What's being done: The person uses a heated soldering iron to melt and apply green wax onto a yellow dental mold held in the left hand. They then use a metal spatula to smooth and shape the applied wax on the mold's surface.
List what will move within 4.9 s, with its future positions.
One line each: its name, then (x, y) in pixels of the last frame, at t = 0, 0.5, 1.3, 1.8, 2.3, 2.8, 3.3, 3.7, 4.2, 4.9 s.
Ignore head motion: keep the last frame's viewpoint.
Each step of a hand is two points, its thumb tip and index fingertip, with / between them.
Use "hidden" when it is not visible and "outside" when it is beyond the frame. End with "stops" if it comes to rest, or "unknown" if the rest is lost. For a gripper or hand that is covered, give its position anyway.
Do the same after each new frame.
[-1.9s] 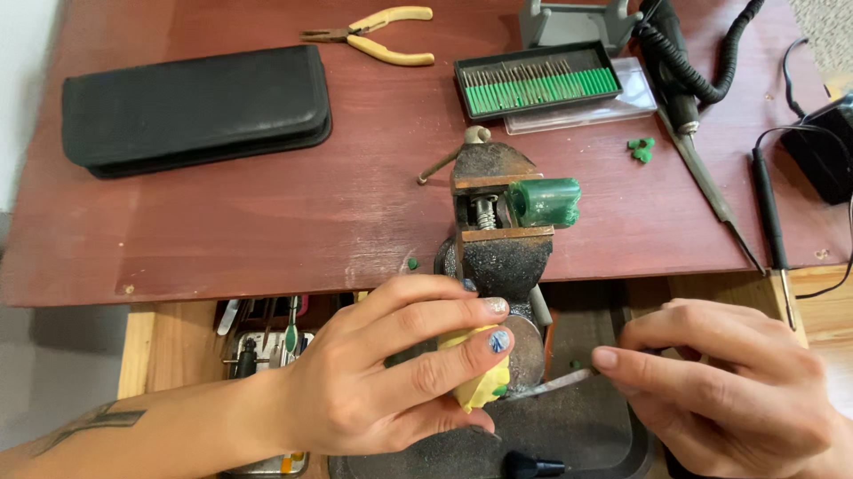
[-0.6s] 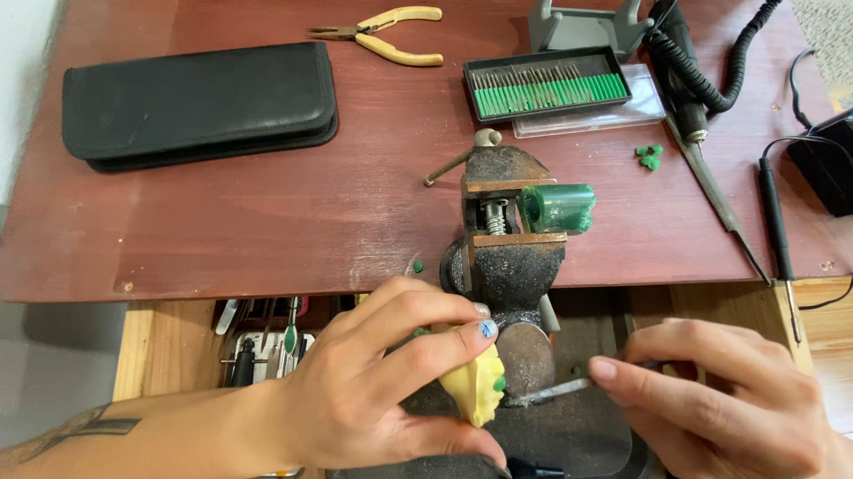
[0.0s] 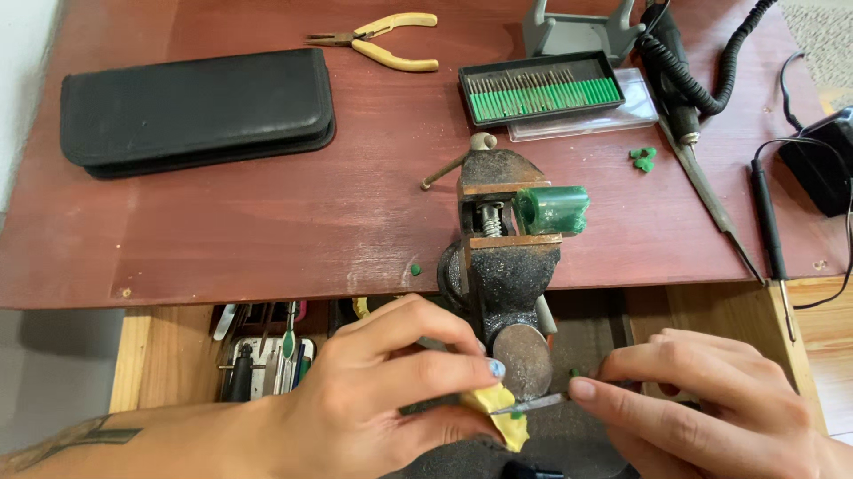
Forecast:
left hand: (500, 419)/(492, 375) (491, 416)/(504, 374) (499, 414)/(506, 381) (508, 414)/(511, 383) (501, 416)/(511, 381) (485, 405)/(520, 382) (487, 402)/(523, 383) (482, 397)/(522, 383) (485, 404)/(523, 383) (484, 404)/(525, 386)
right hand: (605, 404)/(575, 383) (599, 408)/(575, 393) (600, 417)/(572, 400) (610, 421)/(579, 399) (614, 417)/(581, 396) (642, 398)/(584, 374) (636, 392)/(582, 376) (632, 391)/(578, 381) (638, 386)/(582, 375) (624, 391)/(578, 381)

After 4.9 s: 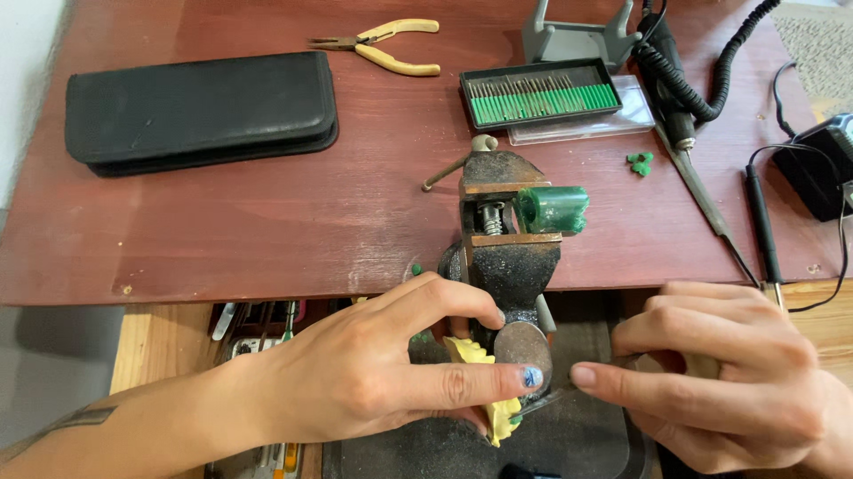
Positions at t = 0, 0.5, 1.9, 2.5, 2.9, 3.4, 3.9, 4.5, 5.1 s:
thin metal spatula: (560, 392) (587, 400) (532, 406) (539, 408) (541, 408) (530, 413) (524, 413) (525, 413) (545, 393)
left hand: (483, 399)/(524, 378) (484, 406)/(518, 379) (469, 374)/(511, 376) (466, 377)/(513, 382) (469, 386)/(512, 383) (480, 403)/(506, 380) (481, 403)/(505, 381) (480, 403)/(505, 381) (492, 411)/(510, 376)
right hand: (621, 384)/(576, 375) (648, 389)/(610, 369) (586, 411)/(544, 387) (590, 408)/(556, 392) (585, 406)/(558, 391) (572, 407)/(544, 397) (561, 412)/(536, 394) (569, 411)/(537, 397) (583, 391)/(567, 376)

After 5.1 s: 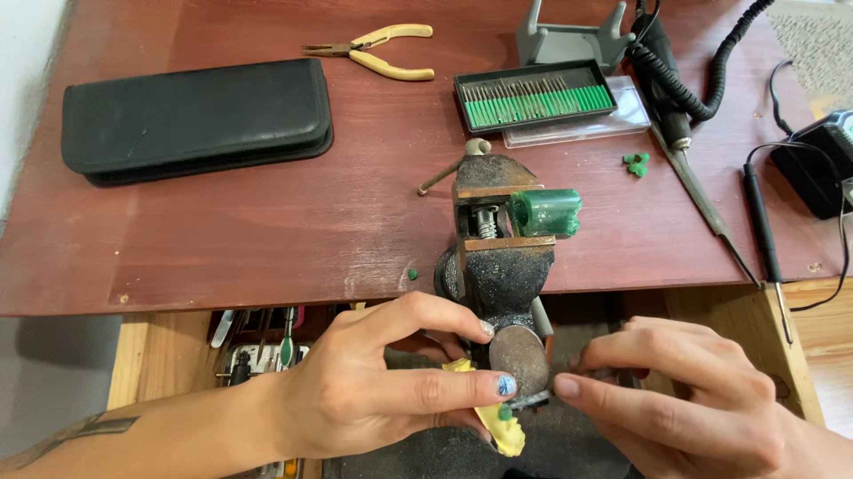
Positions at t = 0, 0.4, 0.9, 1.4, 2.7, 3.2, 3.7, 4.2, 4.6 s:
thin metal spatula: (541, 397) (533, 406) (520, 406) (517, 407) (531, 408) (529, 410) (519, 418) (514, 414) (526, 415)
left hand: (488, 415)/(505, 380) (486, 415)/(504, 384) (480, 407)/(502, 384) (483, 406)/(503, 385) (473, 402)/(496, 393) (477, 404)/(495, 389) (477, 402)/(499, 391) (471, 402)/(498, 393) (480, 407)/(497, 395)
right hand: (579, 394)/(563, 378) (570, 406)/(550, 391) (553, 408)/(533, 392) (552, 411)/(529, 392) (568, 403)/(545, 395) (570, 406)/(544, 399) (561, 419)/(535, 408) (559, 414)/(527, 400) (574, 416)/(541, 404)

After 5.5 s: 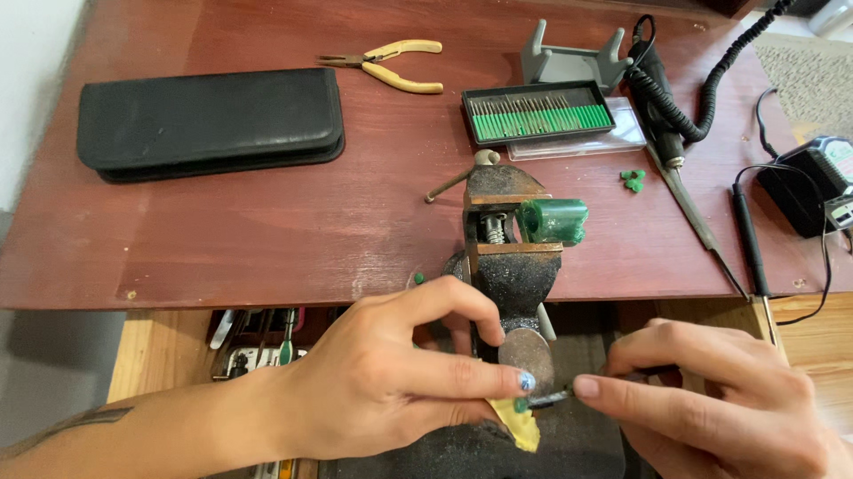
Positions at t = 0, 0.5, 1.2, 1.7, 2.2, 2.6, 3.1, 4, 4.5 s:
thin metal spatula: (561, 395) (546, 398) (531, 395) (529, 395) (539, 393) (544, 387) (545, 386) (527, 393) (566, 377)
right hand: (614, 389)/(577, 382) (594, 398)/(561, 381) (577, 396)/(541, 378) (571, 392)/(540, 378) (596, 377)/(553, 377) (609, 375)/(557, 370) (583, 369)/(550, 366) (576, 383)/(539, 376) (604, 379)/(594, 363)

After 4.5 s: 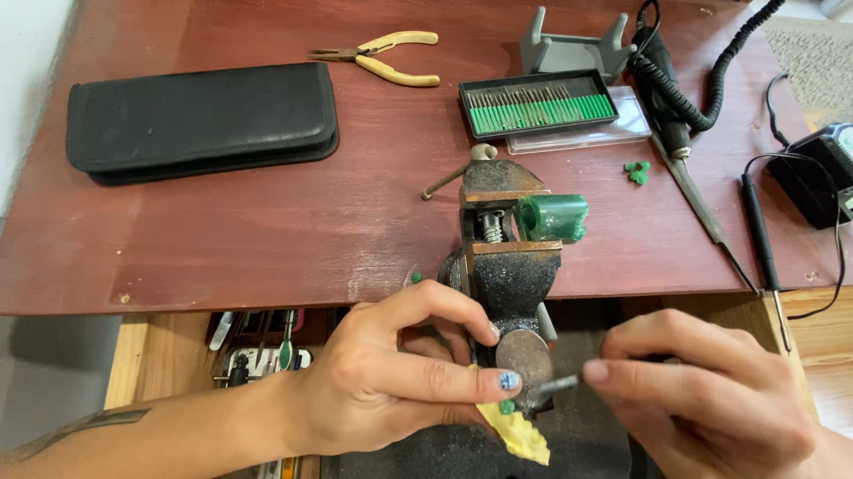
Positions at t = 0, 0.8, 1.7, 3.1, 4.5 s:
thin metal spatula: (566, 382) (539, 412) (524, 408) (535, 407) (524, 409)
right hand: (606, 384)/(596, 367) (574, 412)/(553, 398) (568, 412)/(541, 393) (570, 411)/(550, 393) (562, 414)/(540, 396)

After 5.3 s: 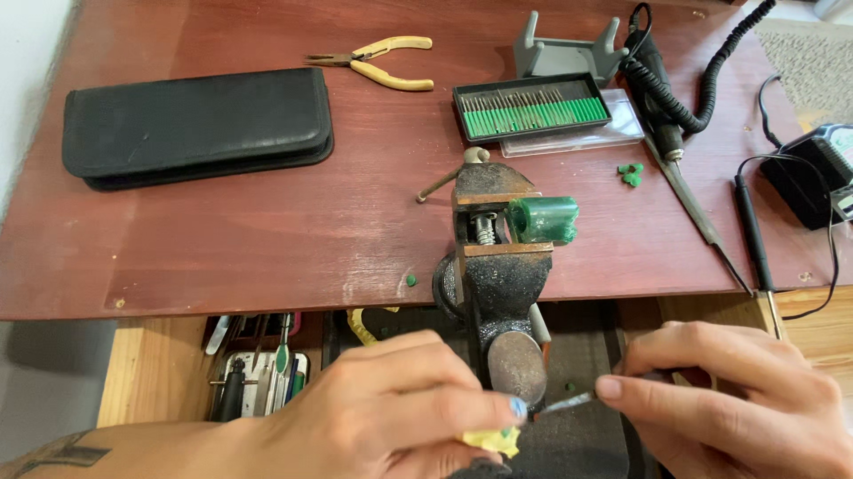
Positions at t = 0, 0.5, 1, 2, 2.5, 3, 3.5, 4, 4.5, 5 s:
thin metal spatula: (580, 399) (551, 423) (544, 427) (543, 427) (543, 425) (541, 428) (532, 427) (527, 423) (559, 393) (542, 415)
left hand: (486, 453)/(513, 414) (493, 429)/(503, 409) (493, 431)/(504, 408) (493, 439)/(499, 409) (494, 443)/(500, 408) (488, 438)/(499, 404) (479, 432)/(496, 401) (479, 434)/(496, 400) (488, 433)/(503, 391) (475, 426)/(498, 392)
right hand: (628, 397)/(603, 382) (595, 419)/(566, 408) (584, 429)/(559, 415) (588, 431)/(559, 414) (590, 430)/(560, 413) (586, 439)/(559, 417) (582, 437)/(550, 416) (570, 425)/(543, 413) (605, 388)/(586, 379) (579, 410)/(556, 401)

